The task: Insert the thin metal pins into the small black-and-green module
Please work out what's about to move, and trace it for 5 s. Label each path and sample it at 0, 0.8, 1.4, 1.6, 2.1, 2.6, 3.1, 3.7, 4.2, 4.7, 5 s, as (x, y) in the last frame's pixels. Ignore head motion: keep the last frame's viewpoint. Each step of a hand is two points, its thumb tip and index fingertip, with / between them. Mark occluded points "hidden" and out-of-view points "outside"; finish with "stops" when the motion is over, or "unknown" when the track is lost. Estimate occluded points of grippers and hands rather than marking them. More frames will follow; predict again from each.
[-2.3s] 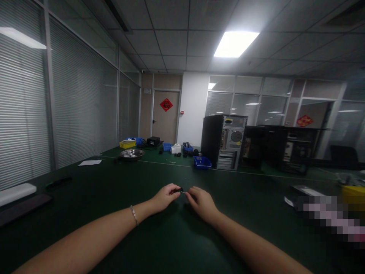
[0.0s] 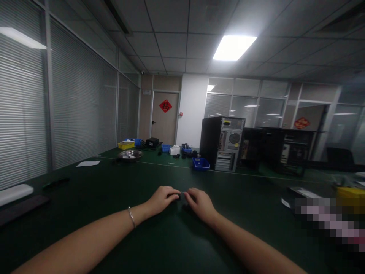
small black-and-green module: (176, 196) (176, 200) (178, 202) (176, 205) stops
left hand: (180, 198)/(181, 195) (182, 203)/(183, 201) (182, 205)/(183, 202) (181, 201)/(182, 199) (180, 209)/(181, 202) (180, 210)/(180, 206) stops

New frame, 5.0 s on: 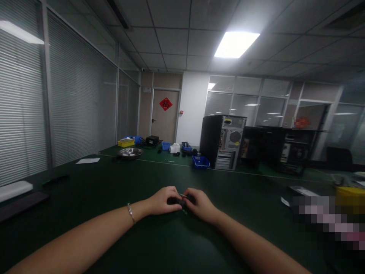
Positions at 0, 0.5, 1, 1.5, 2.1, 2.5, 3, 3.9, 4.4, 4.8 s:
small black-and-green module: (175, 201) (173, 198) (173, 198) (178, 195) (178, 197) (179, 193) stops
left hand: (181, 209)/(183, 203) (180, 205)/(183, 197) (179, 203)/(180, 197) (181, 200)/(183, 192) (182, 202)/(183, 197) (183, 204)/(183, 186) (183, 196)/(185, 193) (181, 190)/(182, 189) (181, 191)/(181, 192) (180, 191)/(181, 192)
right hand: (183, 201)/(182, 199) (185, 212)/(183, 210) (184, 217)/(185, 205) (185, 198)/(185, 194) (183, 203)/(181, 198) (183, 198)/(180, 193) (182, 202)/(178, 197) (183, 191)/(183, 200) (182, 195)/(185, 203) (183, 196)/(186, 201)

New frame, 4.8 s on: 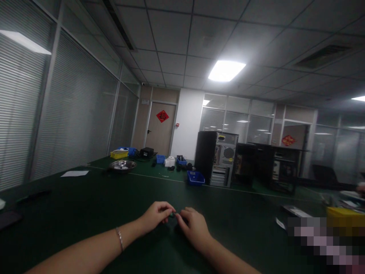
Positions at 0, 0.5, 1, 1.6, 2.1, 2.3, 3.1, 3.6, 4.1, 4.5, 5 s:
small black-and-green module: (172, 215) (170, 218) (171, 211) (163, 204) (169, 204) (170, 205) (171, 207) (171, 208) (171, 205) (171, 207) (170, 211)
left hand: (175, 211)/(175, 213) (175, 216)/(176, 216) (173, 211)/(175, 208) (169, 203)/(170, 199) (173, 208)/(174, 207) (174, 209)/(175, 208) (174, 210)/(176, 207) (175, 211)/(176, 208) (174, 207)/(175, 203) (173, 208)/(174, 206) (173, 208)/(174, 207)
right hand: (177, 216)/(181, 223) (177, 216)/(177, 224) (177, 214)/(177, 222) (180, 213)/(177, 217) (180, 216)/(177, 219) (179, 219)/(176, 221) (179, 216)/(176, 219) (179, 219)/(176, 222) (179, 215)/(177, 219) (179, 216)/(177, 220) (179, 217)/(179, 215)

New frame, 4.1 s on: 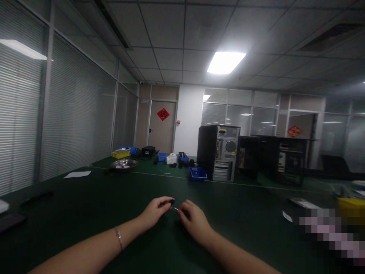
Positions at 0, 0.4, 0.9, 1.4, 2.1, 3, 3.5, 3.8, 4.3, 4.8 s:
small black-and-green module: (171, 202) (171, 205) (171, 209) (171, 209) (171, 211) (168, 218) (171, 225) (167, 219) (169, 225) (170, 222)
black-handled tool with thin metal tip: (179, 210) (179, 211) (180, 213) (180, 212) (179, 216) (180, 210) (181, 212) (182, 214) (182, 224) (182, 223)
left hand: (174, 204)/(175, 201) (173, 206)/(174, 203) (173, 206)/(174, 204) (173, 208)/(175, 207) (173, 211)/(174, 209) (175, 212)/(176, 210) (176, 223)/(177, 221) (176, 226)/(174, 221) (176, 234)/(178, 224) (174, 228)/(177, 220)
right hand: (180, 212)/(178, 217) (179, 213)/(178, 217) (179, 215)/(180, 212) (179, 217)/(180, 213) (178, 219)/(178, 216) (179, 215)/(179, 212) (178, 217)/(178, 214) (178, 224)/(177, 218) (179, 234)/(175, 225) (178, 230)/(176, 222)

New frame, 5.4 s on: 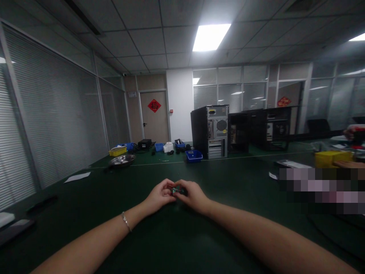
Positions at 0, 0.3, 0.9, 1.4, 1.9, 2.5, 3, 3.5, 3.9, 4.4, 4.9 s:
small black-and-green module: (174, 191) (173, 190) (173, 191) (173, 192) (171, 188) (167, 188) (168, 186) (166, 186) (166, 184) (169, 182) (172, 183)
black-handled tool with thin metal tip: (182, 192) (182, 191) (181, 191) (181, 191) (183, 188) (182, 189) (182, 189) (183, 188) (186, 181) (185, 180) hidden
left hand: (177, 193)/(179, 188) (177, 193)/(178, 189) (176, 192)/(178, 188) (176, 190)/(178, 188) (173, 187)/(175, 185) (172, 184)/(173, 183) (171, 181)/(172, 181) (170, 181)/(171, 181) (169, 179)/(170, 180) (171, 179)/(174, 181) (173, 183)/(175, 182)
right hand: (175, 195)/(173, 189) (175, 194)/(174, 188) (176, 195)/(172, 189) (174, 197)/(171, 190) (175, 191)/(175, 182) (175, 191)/(173, 186) (176, 191)/(173, 189) (175, 187)/(175, 187) (178, 181)/(178, 182) (178, 179)/(178, 184) (181, 175)/(180, 182)

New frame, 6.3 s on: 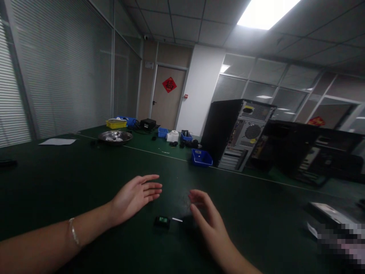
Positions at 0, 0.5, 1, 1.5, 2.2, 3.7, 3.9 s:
small black-and-green module: (163, 221) (162, 221) (160, 221) (163, 217) (164, 218) hidden (169, 217)
left hand: (150, 176)/(162, 177) (164, 230)/(174, 225) (164, 229)/(172, 218) (165, 226)/(165, 221) (167, 223)/(168, 220) unknown
right hand: (193, 206)/(191, 195) (181, 231)/(176, 226) (182, 233)/(174, 228) (183, 228)/(176, 225) (184, 227)/(177, 225) (181, 232)/(177, 220) (182, 231)/(177, 220)

